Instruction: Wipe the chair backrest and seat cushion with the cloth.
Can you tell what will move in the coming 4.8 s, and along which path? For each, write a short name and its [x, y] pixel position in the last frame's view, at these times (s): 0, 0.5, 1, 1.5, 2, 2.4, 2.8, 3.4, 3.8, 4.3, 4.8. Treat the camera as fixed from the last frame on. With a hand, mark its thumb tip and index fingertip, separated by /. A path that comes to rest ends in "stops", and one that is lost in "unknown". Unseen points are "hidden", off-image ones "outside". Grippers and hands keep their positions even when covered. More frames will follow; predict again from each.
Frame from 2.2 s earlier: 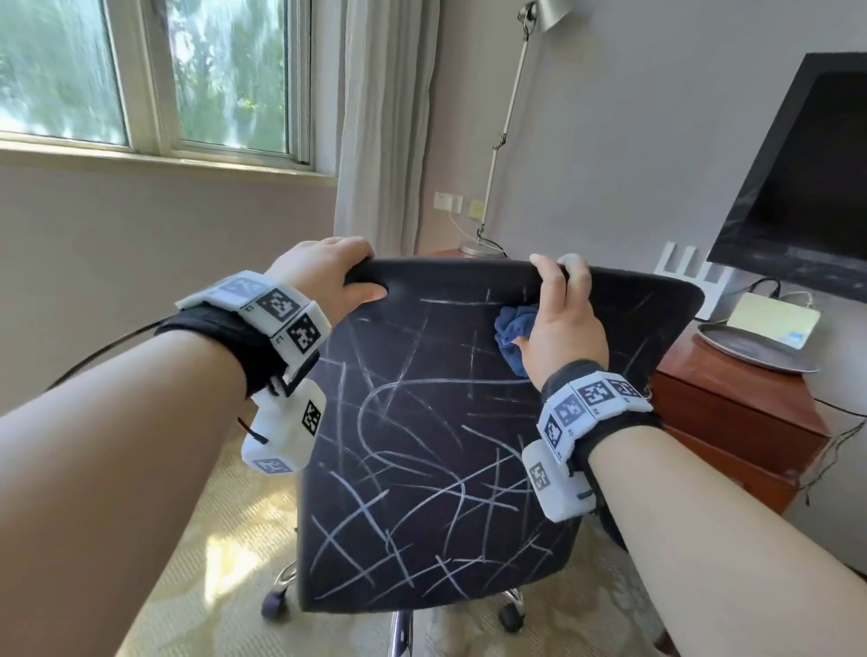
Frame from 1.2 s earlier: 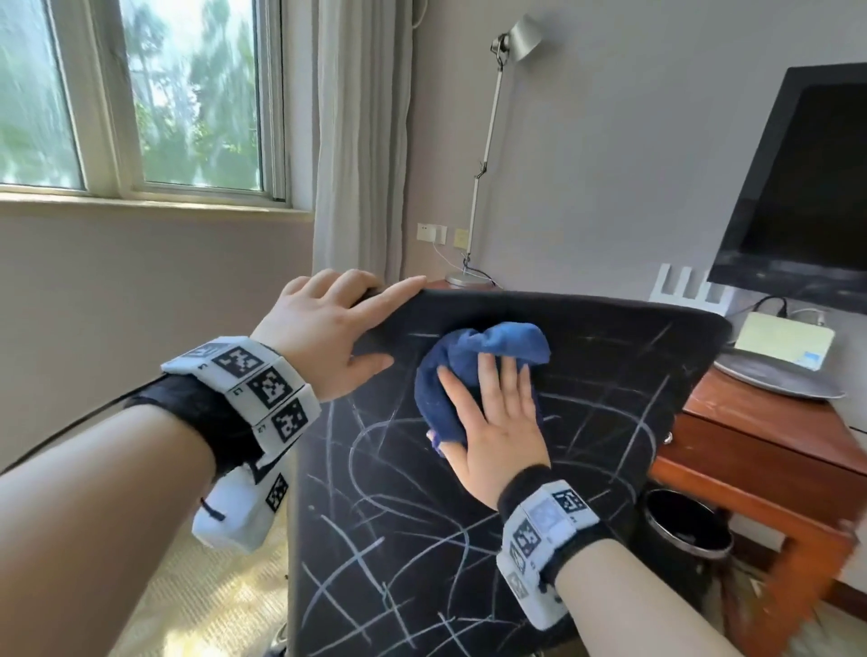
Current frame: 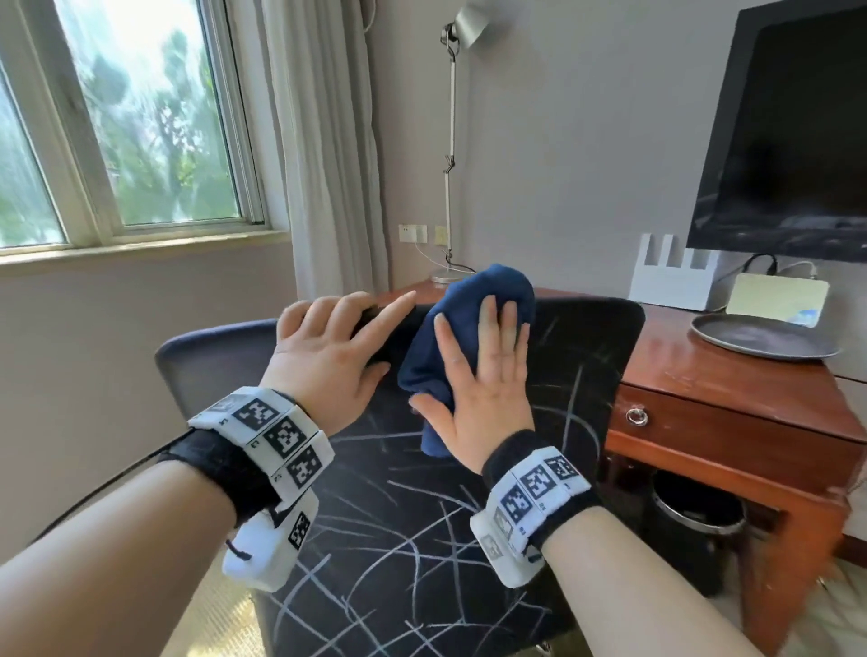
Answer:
blue cloth: [465, 335] [492, 342] [484, 339] [502, 358] [535, 372] [562, 341] [592, 342] [588, 362] [583, 379] [557, 424] [548, 435]
black office chair: [413, 474] [394, 476] [375, 472] [377, 473] [386, 472] [388, 466] [394, 469] [407, 473] [404, 478] [400, 488] [400, 485]
left hand: [385, 364]/[401, 296] [358, 358]/[376, 295] [344, 351]/[365, 290] [348, 356]/[367, 292] [356, 350]/[373, 293] [356, 352]/[373, 292] [338, 355]/[354, 293] [449, 385]/[487, 304] [451, 386]/[475, 302] [456, 385]/[474, 302] [465, 382]/[478, 299]
right hand: [411, 384]/[439, 310] [440, 358]/[471, 313] [429, 358]/[466, 311] [453, 356]/[508, 321] [508, 369]/[552, 330] [534, 334]/[588, 303] [583, 334]/[636, 310] [594, 353]/[646, 332] [576, 363]/[634, 343] [539, 403]/[598, 392] [517, 418]/[574, 399]

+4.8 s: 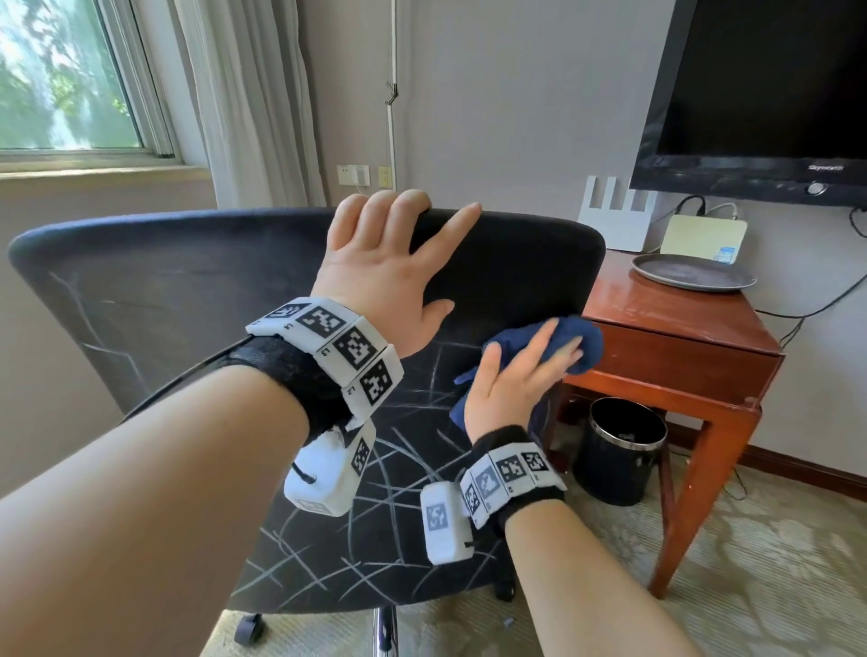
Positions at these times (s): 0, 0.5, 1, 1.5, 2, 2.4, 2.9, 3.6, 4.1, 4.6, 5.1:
blue cloth: [526, 356] [526, 359] [525, 381] [533, 395] [537, 394] [506, 305] [466, 306] [481, 342] [481, 315] [482, 296] [450, 267]
black office chair: [379, 413] [380, 415] [382, 422] [385, 421] [388, 420] [361, 415] [344, 411] [358, 415] [355, 410] [345, 413] [334, 408]
left hand: [445, 300]/[460, 201] [445, 301]/[457, 203] [455, 299]/[466, 204] [462, 296]/[475, 203] [458, 299]/[472, 205] [367, 284]/[375, 169] [263, 293]/[260, 197] [327, 270]/[353, 181] [317, 266]/[342, 176] [305, 285]/[329, 198] [223, 319]/[251, 213]
right hand: [495, 340]/[550, 319] [472, 359]/[522, 323] [494, 372]/[551, 348] [554, 364]/[590, 351] [555, 365]/[593, 351] [475, 303]/[536, 268] [425, 298]/[481, 263] [468, 316]/[517, 303] [461, 296]/[514, 276] [453, 275]/[512, 247] [410, 259]/[465, 218]

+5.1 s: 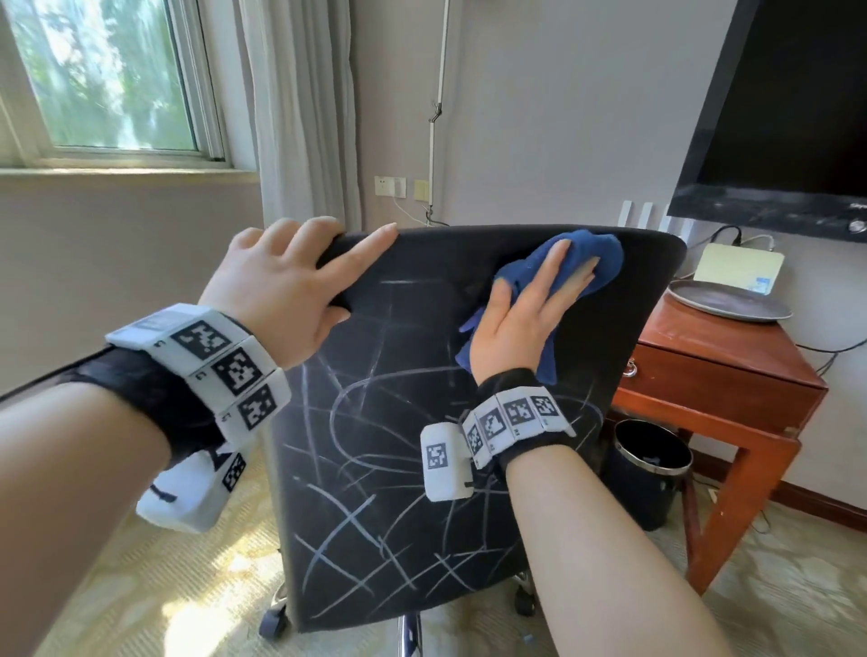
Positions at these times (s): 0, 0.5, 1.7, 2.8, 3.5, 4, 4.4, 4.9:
blue cloth: [542, 284] [484, 301] [444, 308] [409, 403] [461, 352] [489, 347] [478, 356] [504, 366]
black office chair: [433, 406] [467, 418] [470, 426] [492, 431] [485, 413] [471, 406] [487, 405] [496, 405]
left hand: [336, 319]/[379, 227] [387, 352]/[418, 245] [405, 354]/[405, 207] [377, 333]/[436, 228] [383, 368]/[345, 279] [374, 370]/[347, 284] [412, 323]/[461, 266] [411, 332]/[471, 261]
right hand: [504, 275]/[560, 241] [432, 308]/[489, 246] [382, 351]/[405, 298] [412, 457]/[360, 416] [435, 394]/[428, 350] [448, 355]/[482, 314] [441, 368]/[468, 326] [467, 359]/[510, 328]

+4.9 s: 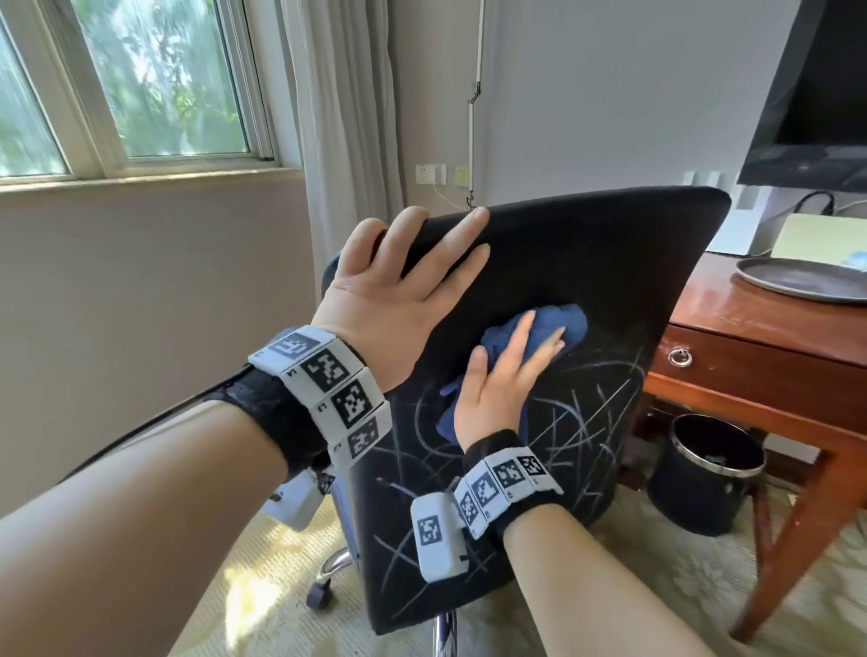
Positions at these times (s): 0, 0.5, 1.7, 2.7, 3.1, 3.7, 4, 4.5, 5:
blue cloth: [518, 352] [526, 364] [558, 342] [577, 371] [598, 403] [601, 419] [598, 451] [605, 466] [609, 438]
black office chair: [501, 393] [491, 389] [480, 384] [497, 381] [486, 383] [462, 391] [459, 385] [464, 391] [459, 392]
left hand: [414, 317]/[472, 240] [423, 321]/[475, 241] [356, 320]/[403, 243] [473, 297]/[532, 218] [476, 302]/[494, 221] [450, 306]/[443, 219] [475, 298]/[480, 195] [480, 299]/[493, 197] [492, 296]/[508, 196]
right hand: [478, 345]/[525, 312] [506, 348]/[549, 322] [542, 324]/[586, 307] [545, 363]/[588, 337] [578, 386]/[620, 368] [604, 392]/[651, 390] [618, 425]/[654, 415] [619, 442]/[674, 443] [615, 419]/[665, 411]

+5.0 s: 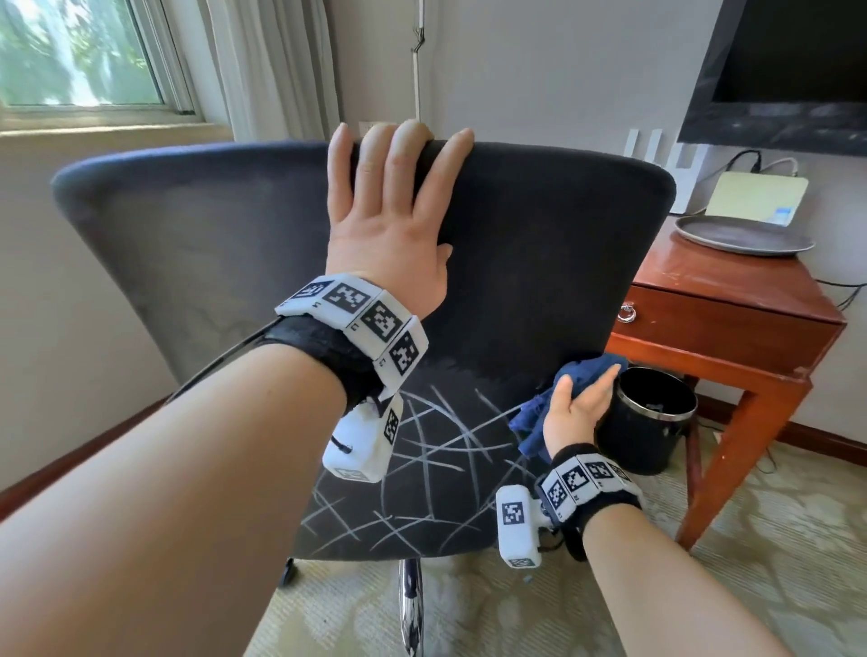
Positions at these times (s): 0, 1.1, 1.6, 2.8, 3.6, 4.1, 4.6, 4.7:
blue cloth: [562, 396] [555, 367] [534, 374] [529, 373] [497, 397] [498, 395] [517, 389] [522, 384]
black office chair: [406, 359] [430, 348] [442, 345] [454, 345] [460, 358] [444, 349] [417, 344] [424, 347]
left hand: [438, 253]/[449, 136] [454, 247]/[477, 136] [465, 242]/[494, 134] [470, 219]/[531, 130] [463, 225]/[524, 134] [431, 297]/[502, 229] [326, 419]/[382, 355] [325, 424]/[379, 362]
right hand: [568, 377]/[614, 366] [545, 357]/[592, 350] [518, 358]/[560, 346] [535, 352]/[571, 354] [503, 375]/[540, 377] [506, 372]/[543, 374] [522, 364]/[556, 366] [532, 359]/[564, 360]

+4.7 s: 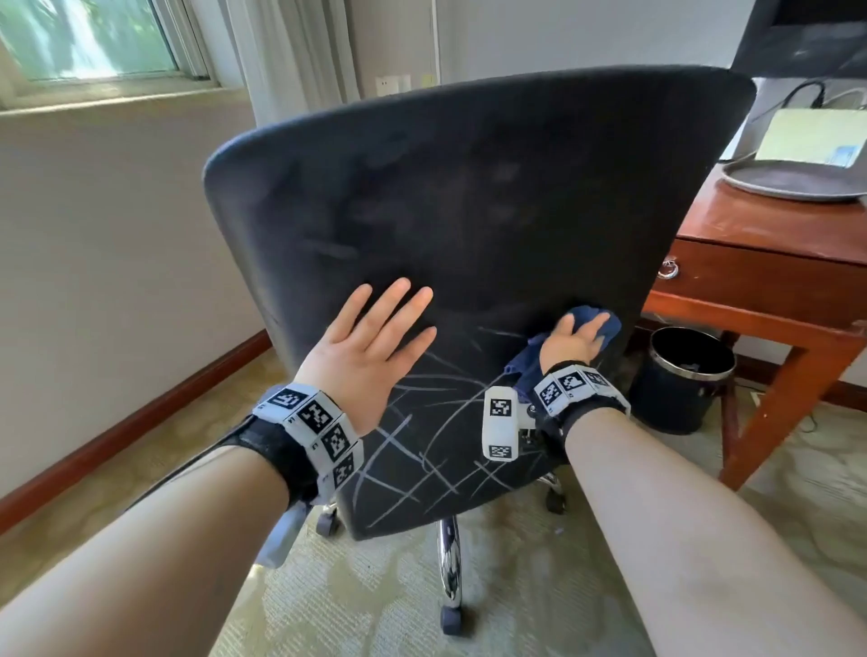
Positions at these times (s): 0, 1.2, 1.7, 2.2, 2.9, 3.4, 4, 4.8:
blue cloth: [562, 341] [563, 322] [552, 321] [516, 338] [547, 306] [519, 332] [465, 379] [407, 389]
black office chair: [467, 305] [510, 328] [509, 332] [516, 347] [524, 348] [532, 346] [527, 347] [492, 316]
left hand: [373, 381]/[423, 321] [412, 410]/[412, 348] [432, 406]/[412, 356] [442, 408]/[427, 358] [447, 406]/[438, 362] [444, 407]/[433, 358] [435, 410]/[354, 390] [386, 428]/[336, 401]
right hand: [574, 316]/[606, 316] [522, 346]/[534, 305] [514, 345]/[527, 304] [483, 373]/[481, 336] [502, 326]/[546, 271] [490, 328]/[498, 280] [434, 382]/[421, 342] [384, 407]/[342, 374]

